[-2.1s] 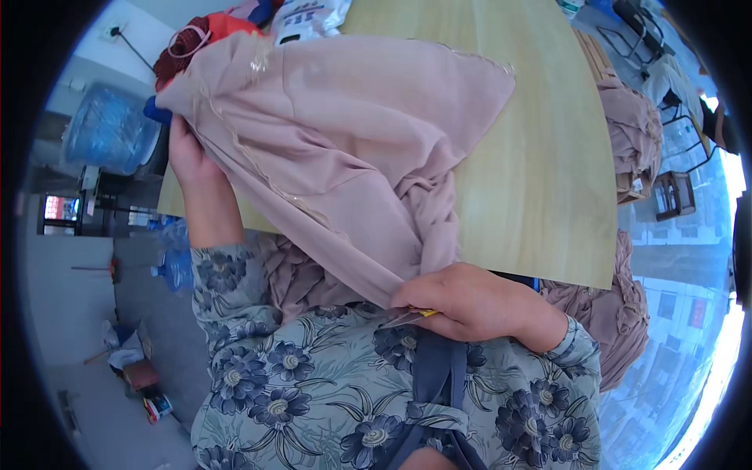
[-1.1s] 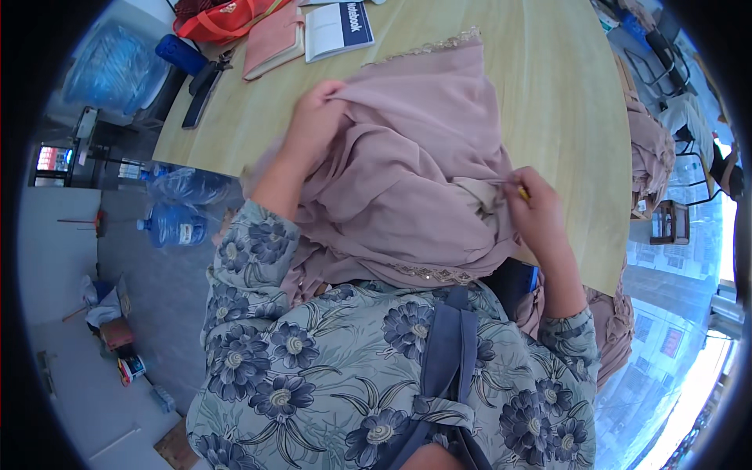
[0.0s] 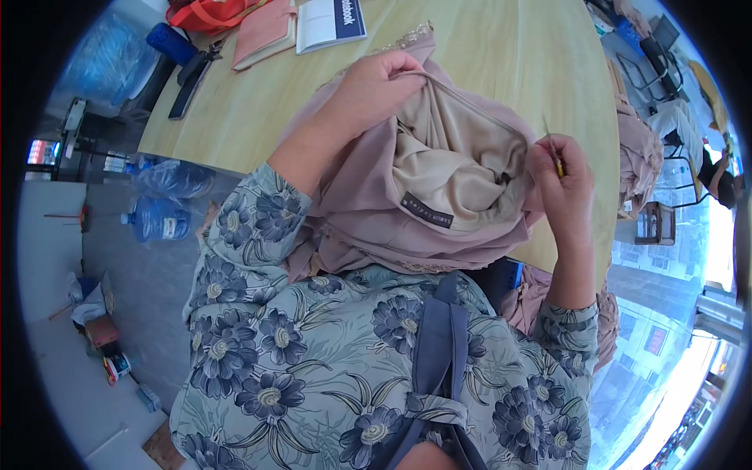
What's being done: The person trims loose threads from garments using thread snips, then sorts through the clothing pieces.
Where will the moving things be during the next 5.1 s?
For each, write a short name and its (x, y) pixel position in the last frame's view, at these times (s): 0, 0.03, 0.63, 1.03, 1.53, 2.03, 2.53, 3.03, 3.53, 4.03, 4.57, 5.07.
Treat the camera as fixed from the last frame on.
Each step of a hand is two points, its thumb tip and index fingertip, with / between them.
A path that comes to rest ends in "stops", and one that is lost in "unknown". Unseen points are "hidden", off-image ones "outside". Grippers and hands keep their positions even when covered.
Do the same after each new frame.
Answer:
pink garment with beige lining: (417, 176) (415, 175) (404, 167) (382, 184) (446, 159) (431, 209) (493, 213) (451, 232) (457, 231) (460, 234) (463, 238) (444, 202)
yellow thread snips: (555, 156) (552, 163) (444, 193) (417, 143) (395, 166) (405, 273) (612, 292) (565, 222) (521, 211) (520, 209) (535, 203) (473, 271)
left hand: (418, 82)/(421, 82) (420, 80)/(423, 78) (425, 83)/(425, 81) (408, 95)/(415, 91) (414, 102)/(415, 100) (491, 211)/(498, 210) (516, 70)/(520, 76) (478, 142)/(497, 149) (466, 147)/(494, 151) unknown
right hand: (539, 146)/(545, 144) (536, 150)/(543, 148) (412, 208)/(425, 191) (375, 160)/(405, 155) (377, 175)/(390, 161) (397, 289)/(398, 268) (600, 289)/(611, 279) (540, 211)/(553, 205) (510, 220)/(520, 193) (511, 220)/(516, 195) (523, 215)/(532, 194) (476, 278)/(478, 257)

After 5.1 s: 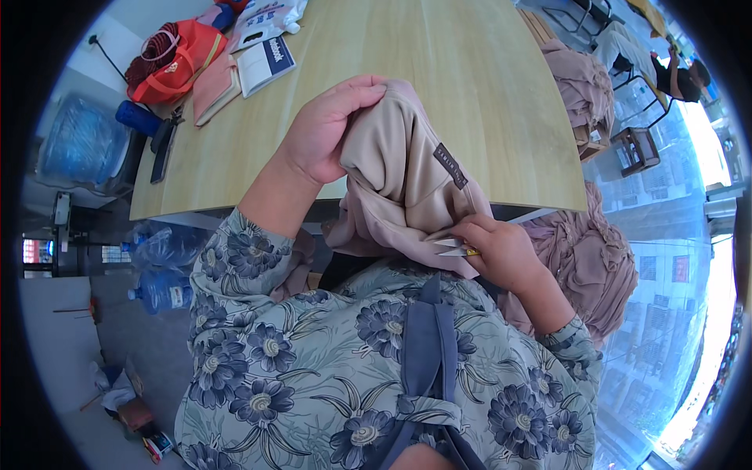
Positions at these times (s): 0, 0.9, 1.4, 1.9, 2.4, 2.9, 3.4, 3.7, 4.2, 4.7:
pink garment with beige lining: (405, 188) (426, 137) (437, 108) (494, 90) (555, 156) (427, 110) (405, 106) (415, 153) (442, 104) (412, 137)
yellow thread snips: (461, 249) hidden hidden hidden hidden hidden (537, 144) (533, 147) (528, 146) (539, 181)

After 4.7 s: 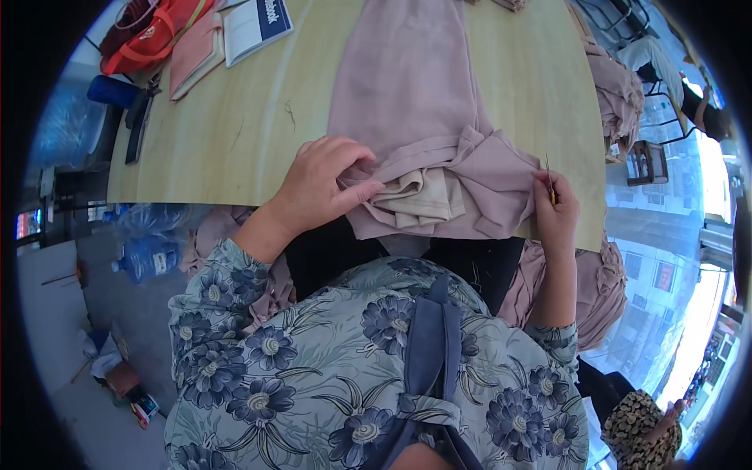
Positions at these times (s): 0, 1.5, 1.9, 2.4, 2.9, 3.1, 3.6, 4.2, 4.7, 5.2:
pink garment with beige lining: (417, 117) (415, 82) (415, 81) (450, 91) (422, 101) (410, 100) (413, 106) (407, 97) (416, 62) (419, 52)
yellow thread snips: (551, 188) (489, 148) (497, 168) (539, 151) (489, 186) (471, 200) (478, 207) (454, 158) (412, 145) (416, 145)
left hand: (374, 184)/(369, 160) (475, 119)/(476, 118) (454, 121)/(453, 109) (391, 127)/(393, 123) (308, 110)/(303, 96) (354, 160)/(354, 138) (371, 163)/(373, 149) (374, 167)/(380, 152) (384, 170)/(386, 160) (346, 145)/(340, 142)
right hand: (535, 180)/(537, 174) (488, 155)/(489, 139) (487, 166)/(500, 145) (538, 157)/(543, 144) (472, 188)/(481, 168) (451, 209)/(465, 181) (467, 209)/(473, 194) (424, 165)/(433, 142) (392, 151)/(396, 152) (399, 153)/(403, 155)

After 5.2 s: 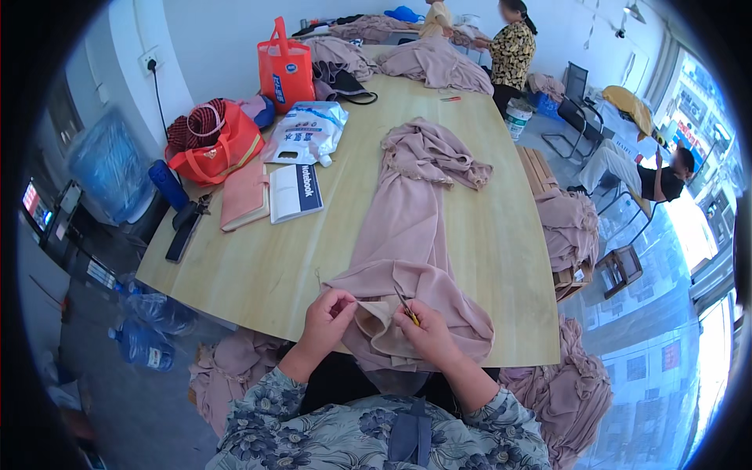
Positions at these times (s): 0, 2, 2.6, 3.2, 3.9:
pink garment with beige lining: (411, 241) (405, 264) stops
yellow thread snips: (408, 309) (417, 320) (415, 321) (412, 320) (422, 316)
left hand: (358, 307)/(354, 304) (376, 305)/(383, 308) stops
right hand: (396, 315)/(398, 317) (409, 328)/(411, 311) (407, 328)/(410, 312) (406, 327)/(409, 312) (410, 325)/(415, 308)

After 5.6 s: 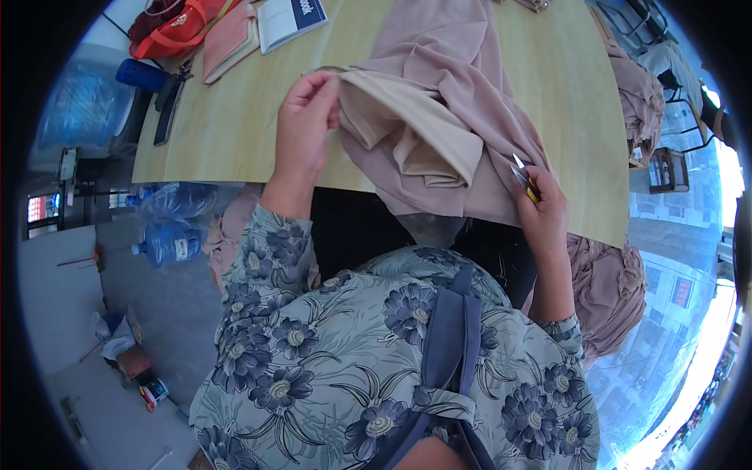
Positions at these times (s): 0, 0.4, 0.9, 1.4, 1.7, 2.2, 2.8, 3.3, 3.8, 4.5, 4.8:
pink garment with beige lining: (444, 100) (444, 100) (439, 88) (442, 99) (440, 102) (437, 103) (439, 96) (433, 90) (440, 92) stops
yellow thread snips: (526, 181) (524, 183) (525, 181) (523, 182) (538, 158) (539, 147) (537, 146) (538, 150) (549, 161) (463, 164) (470, 181)
left hand: (342, 86)/(345, 82) (389, 139)/(387, 121) (321, 76)/(331, 70) (376, 148)/(374, 137) (320, 166)/(314, 161) (331, 179)/(338, 172) (376, 92)/(384, 89) (310, 75)/(338, 72) (372, 110)/(394, 112) (417, 139)/(432, 140) (415, 141)/(423, 144)
right hand: (516, 187)/(522, 172) (517, 189)/(522, 173) (516, 187)/(522, 172) (515, 186)/(521, 173) (541, 163)/(543, 148) (542, 152)/(545, 139) (542, 152)/(546, 139) (542, 154)/(545, 142) (527, 147)/(528, 144) (443, 163)/(448, 168) (450, 180)/(453, 186)

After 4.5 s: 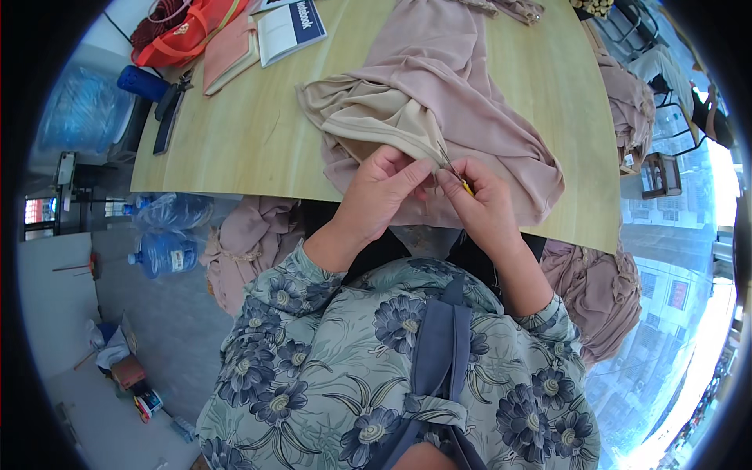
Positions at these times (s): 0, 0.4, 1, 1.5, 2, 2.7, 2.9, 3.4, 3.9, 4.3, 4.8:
pink garment with beige lining: (441, 100) (437, 103) (437, 114) (439, 118) (436, 118) (436, 113) (436, 113) (434, 114) (436, 116) (438, 101) (443, 103)
yellow thread snips: (458, 176) (465, 193) (439, 229) (435, 237) (462, 212) (447, 193) (443, 191) (447, 194) (464, 197) (456, 166) (506, 177)
left hand: (415, 152)/(429, 154) (413, 154)/(420, 158) (406, 186)/(414, 185) (427, 210)/(439, 214) (418, 212)/(430, 218) (424, 214)/(434, 221) (424, 214)/(435, 224) (424, 227)/(430, 233) (402, 220)/(412, 222) (413, 184)/(424, 187) (458, 130)/(466, 141)
right hand: (439, 176)/(444, 180) (446, 192)/(449, 198) (433, 235)/(435, 217) (439, 239)/(441, 223) (448, 220)/(461, 193) (440, 201)/(447, 180) (438, 200)/(443, 181) (441, 201)/(444, 180) (441, 206)/(457, 175) (434, 169)/(440, 157) (492, 178)/(495, 164)

